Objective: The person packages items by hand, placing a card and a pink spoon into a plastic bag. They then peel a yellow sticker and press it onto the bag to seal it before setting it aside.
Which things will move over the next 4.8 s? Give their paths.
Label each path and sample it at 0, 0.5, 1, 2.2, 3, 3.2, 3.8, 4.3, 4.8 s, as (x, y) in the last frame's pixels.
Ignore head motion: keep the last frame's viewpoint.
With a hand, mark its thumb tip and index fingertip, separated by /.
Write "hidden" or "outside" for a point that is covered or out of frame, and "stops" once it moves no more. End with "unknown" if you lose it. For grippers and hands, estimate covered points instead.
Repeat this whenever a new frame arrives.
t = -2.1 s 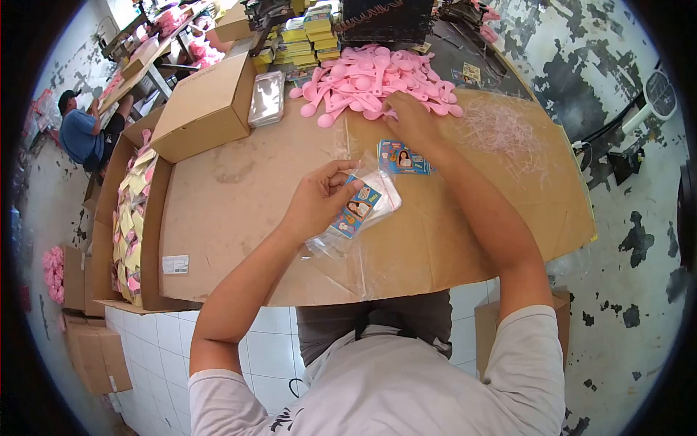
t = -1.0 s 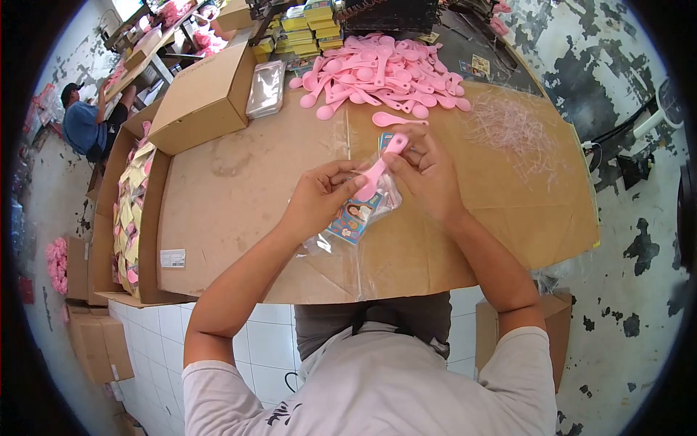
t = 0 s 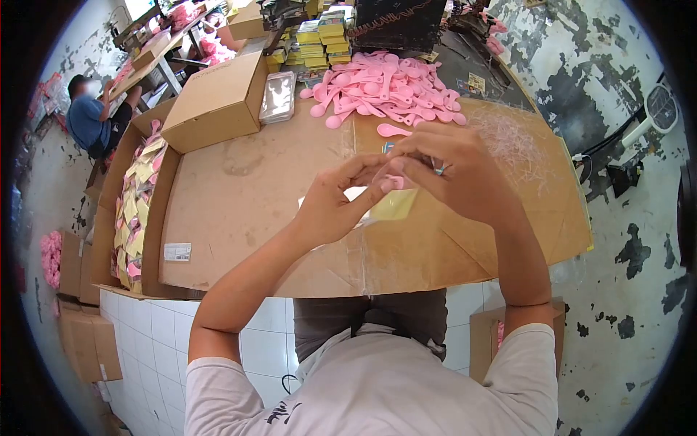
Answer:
pink plastic spoon: (394, 183) (382, 218) hidden (365, 179) (374, 194) (374, 195) (381, 200) stops
blue picture card with yellow back: (392, 205) (382, 220) (377, 231) (360, 206) (373, 194) (372, 195) (380, 201) stops
clear plastic bag: (391, 199) (382, 214) (378, 225) (361, 199) (373, 194) (372, 195) (380, 201) stops
left hand: (386, 188)/(393, 161) (380, 179)/(389, 161) (385, 197)/(386, 167) (360, 168)/(367, 152) (359, 168)/(366, 160) (361, 171)/(365, 165) (352, 182)/(363, 174) (358, 182)/(361, 175) (359, 181)/(361, 163)
right hand: (406, 166)/(406, 155) (405, 158)/(408, 150) (423, 137)/(423, 124) (523, 138)/(522, 125) (384, 172)/(378, 163) (389, 170)/(383, 164) (396, 173)/(389, 171) (393, 177)/(388, 172) (392, 179)/(385, 166)

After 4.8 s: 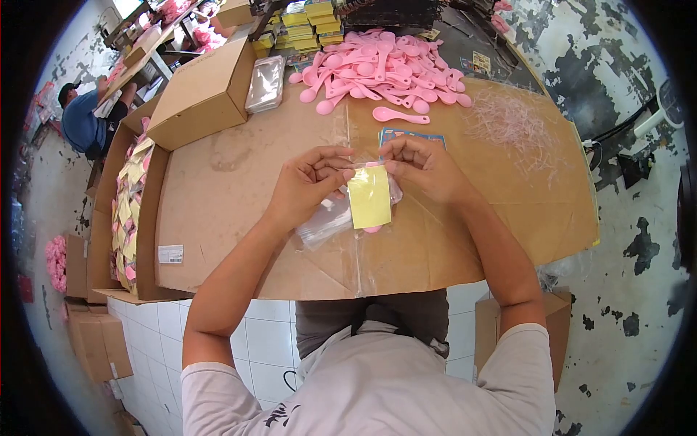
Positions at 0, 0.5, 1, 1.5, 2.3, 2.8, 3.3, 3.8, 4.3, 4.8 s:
pink plastic spoon: (401, 116) (401, 116) (401, 116) (401, 116) (401, 116) (398, 115) (399, 147) (353, 204) (346, 211) (380, 194)
blue picture card with yellow back: (404, 141) (404, 141) (406, 145) (408, 144) (374, 183) (356, 185) (354, 187) (356, 213) (349, 220) (382, 217)
clear plastic bag: hidden hidden (343, 204) (347, 202) (357, 198) (355, 183) (351, 187) (353, 206) (347, 210) (377, 213)
left hand: (350, 174)/(352, 153) (338, 195)/(343, 181) (295, 175)/(296, 157) (348, 169)/(343, 157) (362, 190)/(361, 153) (355, 172)/(355, 149) (353, 173)/(357, 159) (363, 182)/(370, 172) (356, 185)/(370, 170) (356, 176)/(369, 149)
right hand: (387, 171)/(380, 156) (391, 174)/(381, 158) (422, 151)/(425, 131) (425, 132)/(426, 121) (382, 171)/(378, 158) (407, 118)/(403, 111) (407, 140)/(399, 140) (370, 185)/(344, 153) (381, 173)/(374, 165) (387, 173)/(378, 163)

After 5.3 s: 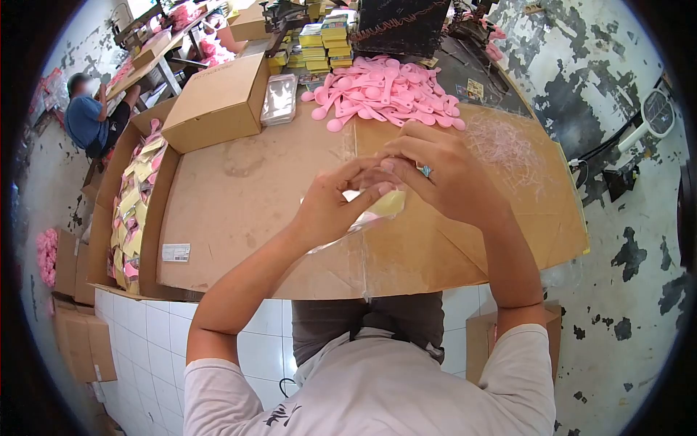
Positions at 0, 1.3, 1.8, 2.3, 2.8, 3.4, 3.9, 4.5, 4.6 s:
pink plastic spoon: (382, 193) (374, 208) (373, 196) (374, 198) (377, 203) (373, 189) (127, 185) hidden hidden
blue picture card with yellow back: (386, 205) (371, 205) (373, 196) (374, 198) (376, 199) (373, 183) (128, 188) hidden hidden
clear plastic bag: (383, 199) (371, 199) (373, 196) (374, 198) (375, 201) (373, 188) (127, 187) hidden hidden
blue picture card with yellow back: (403, 160) (403, 160) (403, 160) (403, 160) (403, 160) (403, 160) (404, 163) (406, 157) (389, 190)
left hand: (386, 191)/(387, 158) (366, 173)/(370, 163) (363, 171)/(369, 160) (354, 180)/(365, 169) (359, 180)/(367, 172) (362, 182)/(366, 174) (215, 157)/(224, 138) (356, 187)/(350, 184) (355, 186)/(350, 184)
right hand: (397, 170)/(395, 161) (509, 131)/(509, 113) (388, 172)/(381, 165) (394, 175)/(389, 170) (394, 178)/(389, 175) (391, 188)/(382, 162) (418, 161)/(419, 145) (419, 154)/(413, 149) (404, 179)/(398, 172)

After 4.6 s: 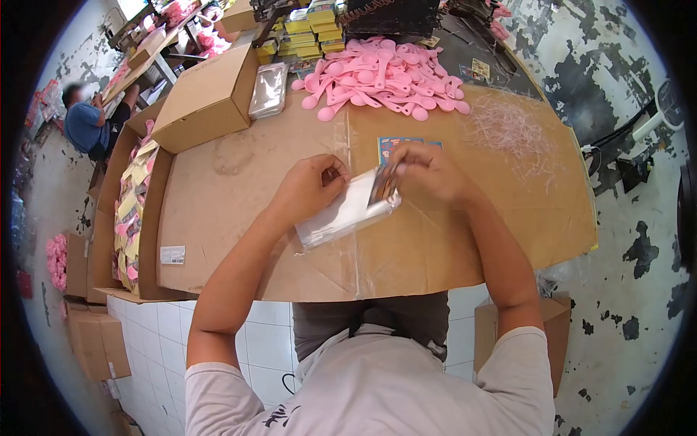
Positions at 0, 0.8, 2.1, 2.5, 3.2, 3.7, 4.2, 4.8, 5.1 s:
blue picture card with yellow back: (382, 184) (380, 206) (390, 148) (389, 148) (390, 152) (390, 148) (390, 150) (360, 184) (356, 181)
left hand: (345, 181)/(341, 178) (346, 173)/(344, 169) (350, 167)/(342, 142) (352, 168)/(353, 148) (350, 169)/(347, 152) (351, 170)/(352, 156) (351, 171)/(353, 160) (361, 185)/(361, 165) (357, 176)/(355, 156)
right hand: (398, 172)/(391, 165) (397, 191)/(388, 187) (410, 141)/(404, 130) (408, 141)/(401, 129) (407, 146)/(401, 134) (407, 144)/(401, 132) (408, 145)/(402, 132) (382, 176)/(374, 169) (380, 173)/(377, 162)

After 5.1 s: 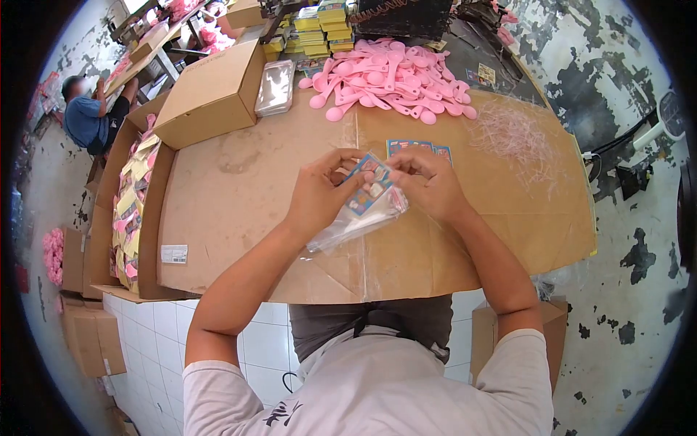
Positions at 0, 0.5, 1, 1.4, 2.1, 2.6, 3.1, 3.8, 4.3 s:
blue picture card with yellow back: (367, 183) (358, 204) (352, 201) (353, 203) (350, 192) (348, 192) (354, 201) (355, 217) (383, 208)
clear plastic bag: (355, 205) (362, 201) (357, 195) (356, 198) (352, 187) (351, 187) (356, 197) (360, 207) (379, 202)
pink plastic spoon: hidden hidden hidden hidden hidden (410, 134) (399, 156) (353, 213) (371, 203)
left hand: (369, 178)/(366, 158) (373, 189)/(373, 169) (365, 185)/(368, 157) (365, 189)/(369, 161) (361, 169)/(365, 153) (362, 168)/(362, 152) (369, 175)/(376, 165) (359, 180)/(381, 169) (348, 168)/(361, 134)
right hand: (392, 176)/(388, 165) (384, 189)/(379, 179) (404, 158)/(401, 146) (401, 159)/(400, 150) (410, 102)/(402, 91) (435, 122)/(428, 119) (418, 139)/(408, 128) (400, 165)/(386, 153) (386, 156)/(384, 143)

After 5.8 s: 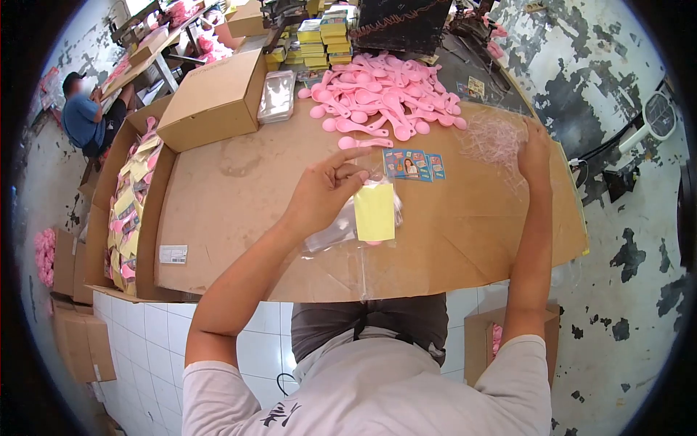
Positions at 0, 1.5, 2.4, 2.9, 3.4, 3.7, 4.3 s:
blue picture card with yellow back: (375, 211) (382, 200) hidden hidden hidden hidden hidden
blue picture card with yellow back: (406, 163) (406, 163) (407, 163) (408, 154) (385, 197) (396, 165) (379, 189)
clear plastic bag: hidden hidden (353, 213) (353, 212) (329, 192) (332, 196) (354, 211)
left hand: (367, 175)/(373, 153) (367, 178)/(374, 168) (306, 177)/(306, 162) (355, 191)/(347, 187) (334, 161)/(337, 154) (349, 166)/(351, 156) (370, 189)/(374, 170)
right hand: (524, 136)/(525, 121) (399, 179)/(392, 164) (421, 166)/(421, 150) (422, 152)/(419, 145) (399, 189)/(394, 184) (409, 159)/(406, 153) (392, 170)/(386, 155)

